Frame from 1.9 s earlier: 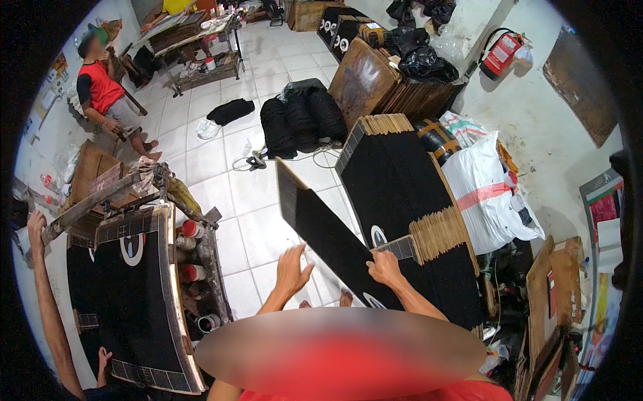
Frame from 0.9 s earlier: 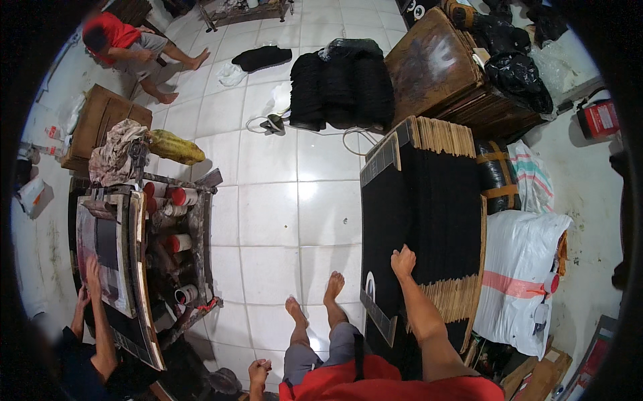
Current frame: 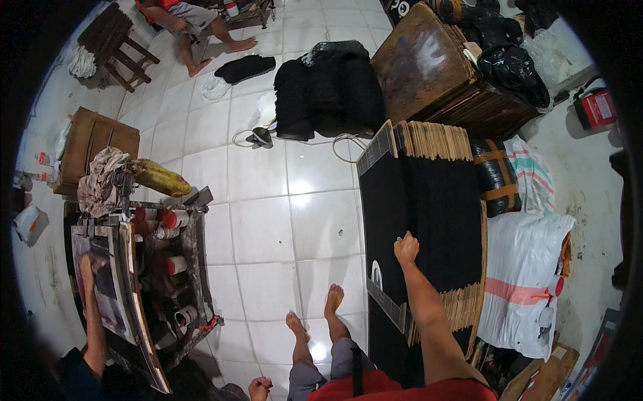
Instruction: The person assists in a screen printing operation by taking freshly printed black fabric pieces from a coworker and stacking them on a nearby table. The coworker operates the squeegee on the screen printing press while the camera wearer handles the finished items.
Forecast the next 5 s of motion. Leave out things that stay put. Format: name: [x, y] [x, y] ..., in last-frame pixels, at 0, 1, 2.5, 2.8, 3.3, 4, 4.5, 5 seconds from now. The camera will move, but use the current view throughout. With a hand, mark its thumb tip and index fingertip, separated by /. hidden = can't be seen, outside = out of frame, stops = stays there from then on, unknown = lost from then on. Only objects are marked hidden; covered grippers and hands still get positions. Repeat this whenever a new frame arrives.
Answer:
board with printed black fabric: [119, 326] [119, 326] [119, 326] [119, 326] [112, 326] [171, 375] outside outside
left hand: [268, 380]/[266, 380] [238, 356]/[238, 354] [245, 392]/[246, 393] [179, 383]/[182, 386] [151, 394]/[152, 392] outside/[132, 398] unknown
right hand: [401, 238]/[407, 233] [360, 374]/[369, 368] [353, 374]/[353, 374] [319, 371]/[320, 366] [140, 343]/[141, 338] outside outside outside

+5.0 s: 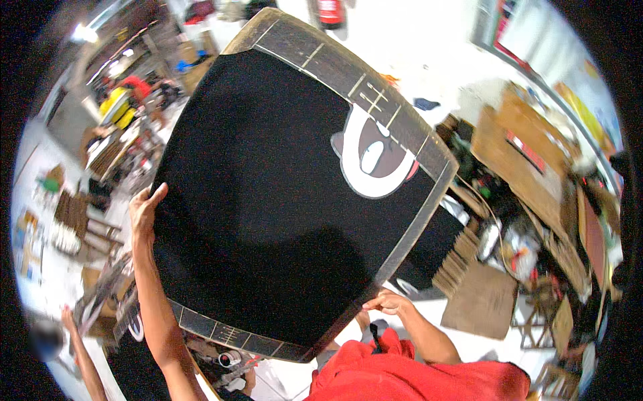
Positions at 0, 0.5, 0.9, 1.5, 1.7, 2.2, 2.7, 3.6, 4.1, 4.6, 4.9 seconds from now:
board with printed black fabric: [286, 195] [326, 277] [339, 278] [369, 262] [369, 258] [371, 255] [374, 254] [360, 252] stops
left hand: [165, 189]/[164, 198] [336, 278]/[323, 268] [328, 288]/[320, 274] [331, 377]/[324, 379] [328, 361]/[321, 362] [326, 370]/[320, 373] [330, 370]/[325, 372] [290, 360]/[288, 361] [281, 365]/[281, 367] [291, 349]/[294, 352] [286, 337]/[288, 340]
right hand: [368, 310]/[364, 306] [363, 292]/[361, 276] [365, 287]/[367, 285] [383, 271]/[385, 270] [384, 267]/[387, 268] [389, 260]/[392, 260] [388, 257]/[393, 253] [382, 324]/[387, 324] [378, 327]/[383, 326] [352, 278]/[354, 280] [346, 259]/[347, 260]

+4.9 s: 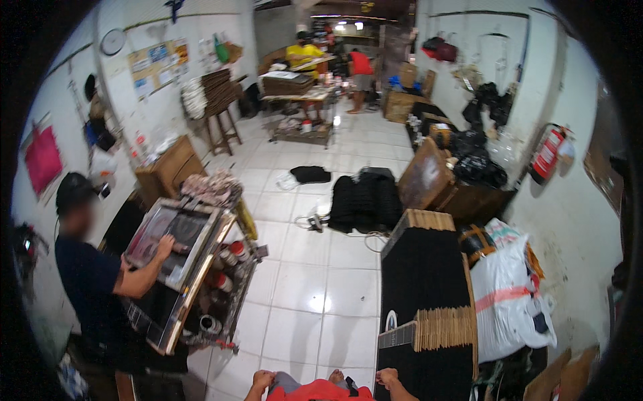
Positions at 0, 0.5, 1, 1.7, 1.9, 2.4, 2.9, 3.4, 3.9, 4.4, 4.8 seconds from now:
board with printed black fabric: [171, 291] [171, 291] [171, 291] [165, 271] [163, 265] [157, 261] [249, 313] [309, 275] [333, 269] [302, 290] [341, 300]
left hand: [275, 374]/[274, 376] [267, 388]/[266, 392] [241, 365]/[241, 367] [175, 359]/[176, 363] [158, 353]/[159, 356] [149, 350]/[151, 352] [168, 316]/[162, 311] [221, 196]/[207, 183] [275, 205]/[266, 203] [327, 313]/[326, 300] [294, 315]/[295, 301]
right hand: [377, 373]/[376, 375] [364, 371]/[364, 372] [344, 365]/[343, 366] [301, 351]/[302, 351] [230, 316]/[232, 318] [190, 280]/[189, 277] [304, 348]/[302, 337] [370, 381]/[369, 366] [333, 395]/[334, 385] [334, 325]/[342, 320] [360, 321]/[367, 321]

